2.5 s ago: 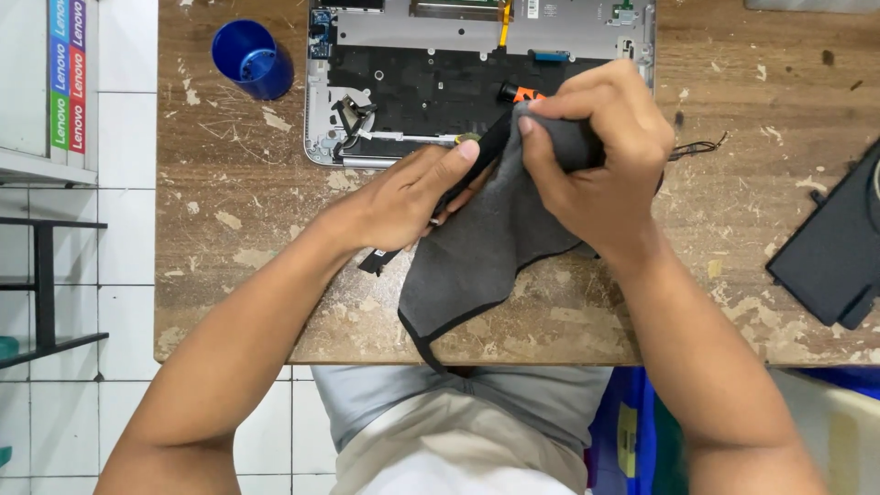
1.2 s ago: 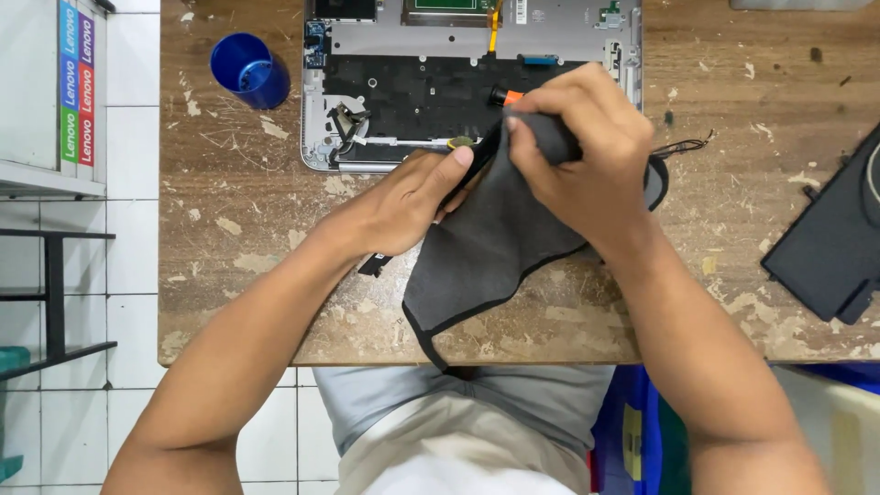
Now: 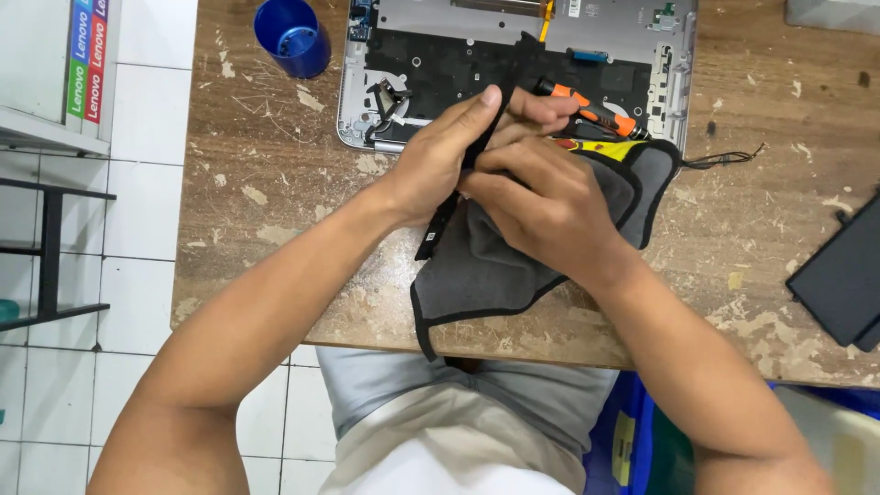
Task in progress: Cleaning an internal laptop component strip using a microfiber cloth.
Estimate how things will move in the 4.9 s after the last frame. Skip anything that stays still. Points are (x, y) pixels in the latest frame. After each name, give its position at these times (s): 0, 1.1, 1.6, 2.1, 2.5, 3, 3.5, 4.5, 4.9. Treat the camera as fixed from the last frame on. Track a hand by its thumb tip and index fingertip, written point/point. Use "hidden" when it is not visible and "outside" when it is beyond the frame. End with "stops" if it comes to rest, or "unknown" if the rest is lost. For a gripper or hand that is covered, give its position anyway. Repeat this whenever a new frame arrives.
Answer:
black plastic laptop strip: (476, 148) (434, 114) (444, 118) (479, 155) (491, 178) (482, 183) (499, 188) (500, 167) (524, 142)
gray microfiber cloth: (516, 254) (510, 270) (507, 249) (508, 243) (523, 225) (544, 222) (554, 226) (546, 232) (539, 226)
left hand: (499, 88)/(558, 124) (409, 39)/(455, 84) (441, 43)/(458, 63) (495, 94)/(489, 131) (520, 122)/(499, 154) (523, 137)/(498, 167) (527, 165)/(501, 190) (520, 151)/(489, 166) (525, 152)/(497, 166)
right hand: (472, 175)/(470, 183) (455, 223)/(451, 227) (490, 177)/(497, 178) (494, 153)/(498, 150) (554, 113)/(562, 113) (569, 122)/(582, 107) (594, 116)/(613, 115) (560, 134)/(573, 123) (568, 108)/(594, 115)

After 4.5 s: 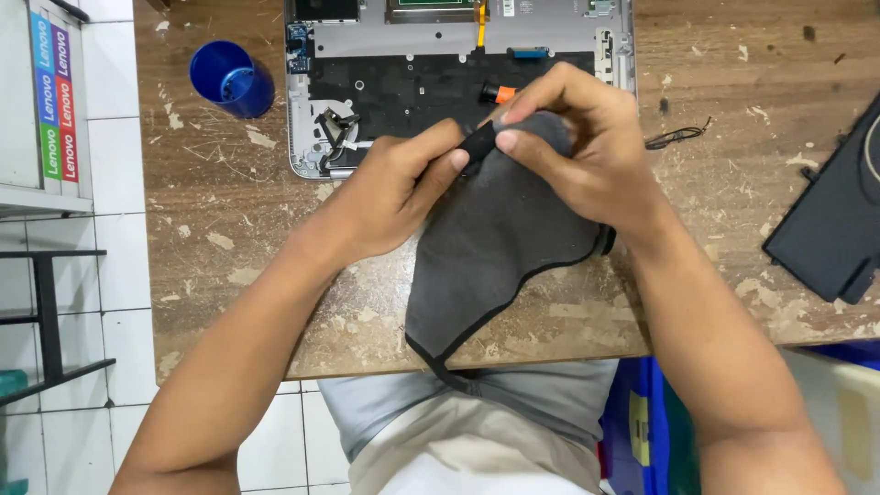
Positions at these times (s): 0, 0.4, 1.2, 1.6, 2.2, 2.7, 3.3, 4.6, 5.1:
black plastic laptop strip: (447, 176) (467, 148) (429, 185) (432, 178) (428, 175) (422, 193) (423, 193) (390, 94) (397, 100)
gray microfiber cloth: (502, 234) (497, 227) (490, 229) (492, 221) (473, 253) (477, 239) (467, 248) (471, 270) (482, 269)
left hand: (464, 157)/(436, 176) (470, 157)/(444, 175) (465, 150)/(443, 169) (452, 128)/(436, 156) (443, 120)/(449, 159) (441, 122)/(448, 166) (440, 115)/(448, 154) (360, 22)/(375, 48) (364, 24)/(377, 42)
right hand: (499, 135)/(509, 123) (506, 107)/(531, 111) (488, 120)/(501, 117) (506, 91)/(511, 83) (440, 178)/(451, 165) (466, 142)/(485, 137) (442, 160)/(462, 149) (444, 197)/(452, 195) (462, 170)/(471, 168)

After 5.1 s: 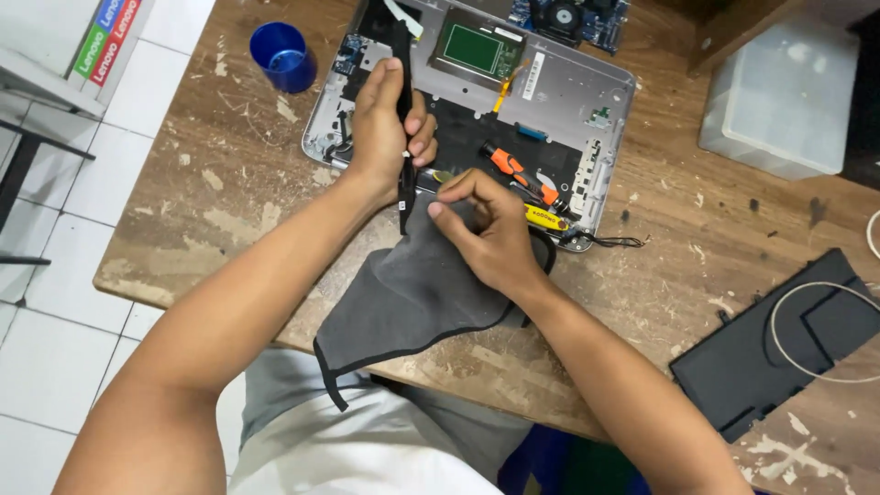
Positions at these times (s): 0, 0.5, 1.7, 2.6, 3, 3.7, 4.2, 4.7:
black plastic laptop strip: (406, 129) (394, 119) (386, 117) (371, 122) (367, 125) (354, 121) (368, 125) (411, 146)
gray microfiber cloth: (419, 292) (448, 311) (443, 313) (438, 315) stops
left hand: (401, 62)/(407, 79) (386, 60)/(400, 73) (357, 55)/(377, 79) (313, 52)/(351, 76) (316, 64)/(352, 77) (310, 58)/(343, 72) (332, 68)/(363, 83) (412, 78)/(428, 107)
right hand: (433, 203)/(441, 205) (438, 225)/(454, 231) (438, 222)/(450, 225) (446, 217)/(460, 230) (420, 234)/(438, 223) (433, 229)/(451, 248) (428, 224)/(443, 215) (459, 237)/(470, 229)

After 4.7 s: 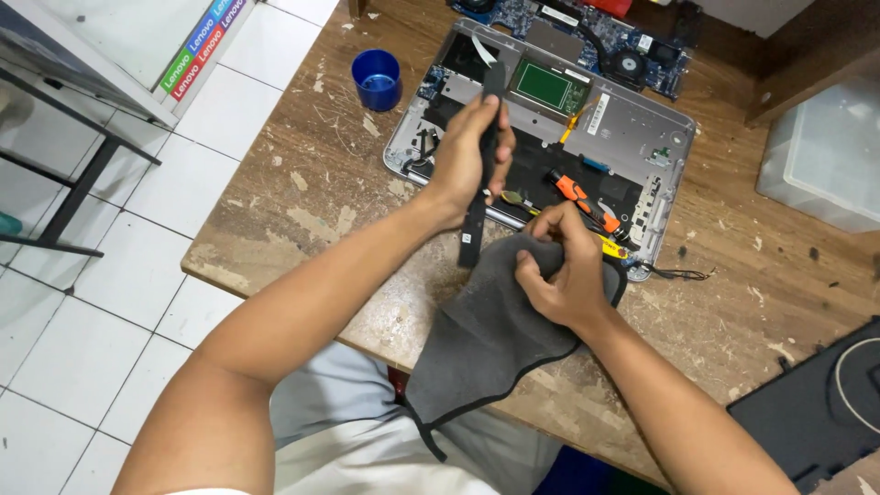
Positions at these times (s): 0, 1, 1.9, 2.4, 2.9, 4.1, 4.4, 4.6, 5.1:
black plastic laptop strip: (484, 162) (499, 233) (494, 235) (490, 257) (482, 261) (479, 242) (467, 239) (474, 242) (521, 248)
gray microfiber cloth: (495, 327) (523, 283) (533, 283) (532, 292) (528, 292) (537, 301) (549, 310) (536, 301) (533, 314)
left hand: (494, 101)/(506, 128) (533, 190)/(553, 225) (550, 203)/(544, 251) (542, 226)/(546, 268) (556, 218)/(563, 264) (529, 240)/(513, 269) (521, 236)/(499, 260) (517, 241)/(512, 264) (495, 249)/(499, 241)
right hand: (525, 249)/(538, 242) (545, 186)/(556, 184) (589, 201)/(605, 211) (568, 210)/(579, 211) (583, 199)/(587, 218) (592, 211)/(598, 205) (587, 238)/(597, 226) (552, 227)/(561, 221) (549, 234)/(550, 233)

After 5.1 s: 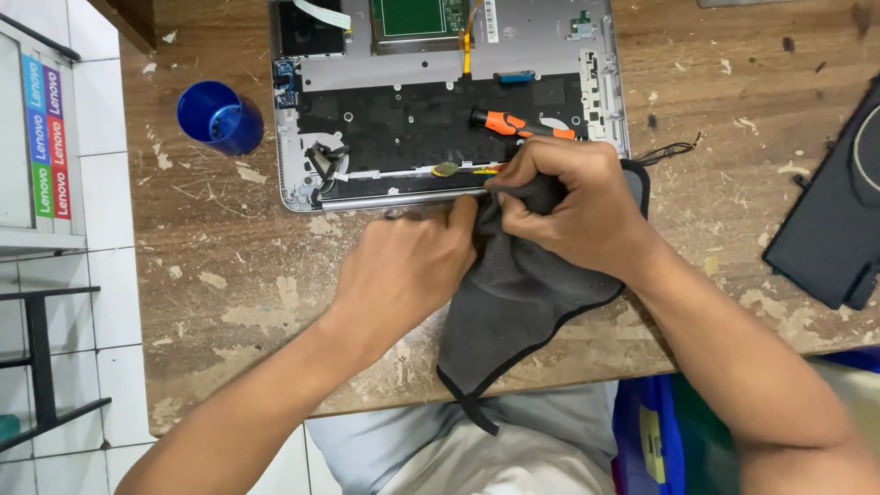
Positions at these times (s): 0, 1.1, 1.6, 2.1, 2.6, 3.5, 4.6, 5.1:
black plastic laptop strip: (481, 217) (482, 207) (478, 208) (424, 271) (441, 239) (436, 242) (439, 258) (429, 254)
gray microfiber cloth: (529, 289) (532, 289) (535, 293) (527, 289) (526, 272) (545, 277) (540, 284) (538, 285)
left hand: (456, 235)/(455, 221) (457, 232)/(455, 225) (473, 231)/(459, 216) (482, 230)/(479, 217) (484, 199)/(469, 148) (485, 207)/(484, 215) (505, 219)/(499, 221) (490, 201)/(496, 208)
right hand: (502, 193)/(503, 193) (509, 204)/(509, 191) (509, 206)/(513, 188) (499, 186)/(500, 177) (523, 149)/(527, 144) (516, 174)/(516, 166) (514, 192)/(551, 196) (522, 172)/(545, 188)

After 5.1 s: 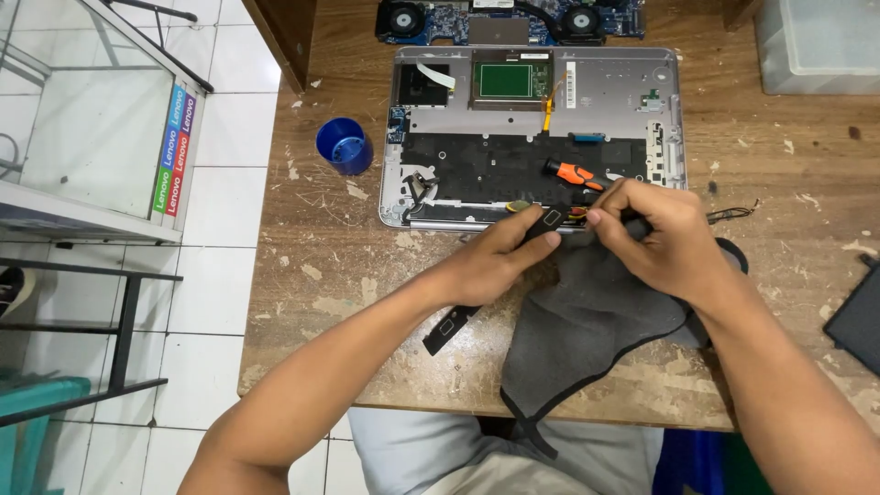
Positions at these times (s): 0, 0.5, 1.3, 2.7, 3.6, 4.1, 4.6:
left hand: (560, 235)/(562, 244) (556, 233)/(568, 232) (552, 239)/(553, 259) (544, 243)/(559, 240) (544, 244)/(565, 256) (537, 243)/(538, 254) (539, 236)/(546, 242)
right hand: (590, 215)/(610, 231) (591, 228)/(595, 207) (576, 214)/(571, 210) (579, 218)/(580, 214) (592, 223)/(600, 220) (593, 213)/(594, 206) (591, 232)/(607, 206)

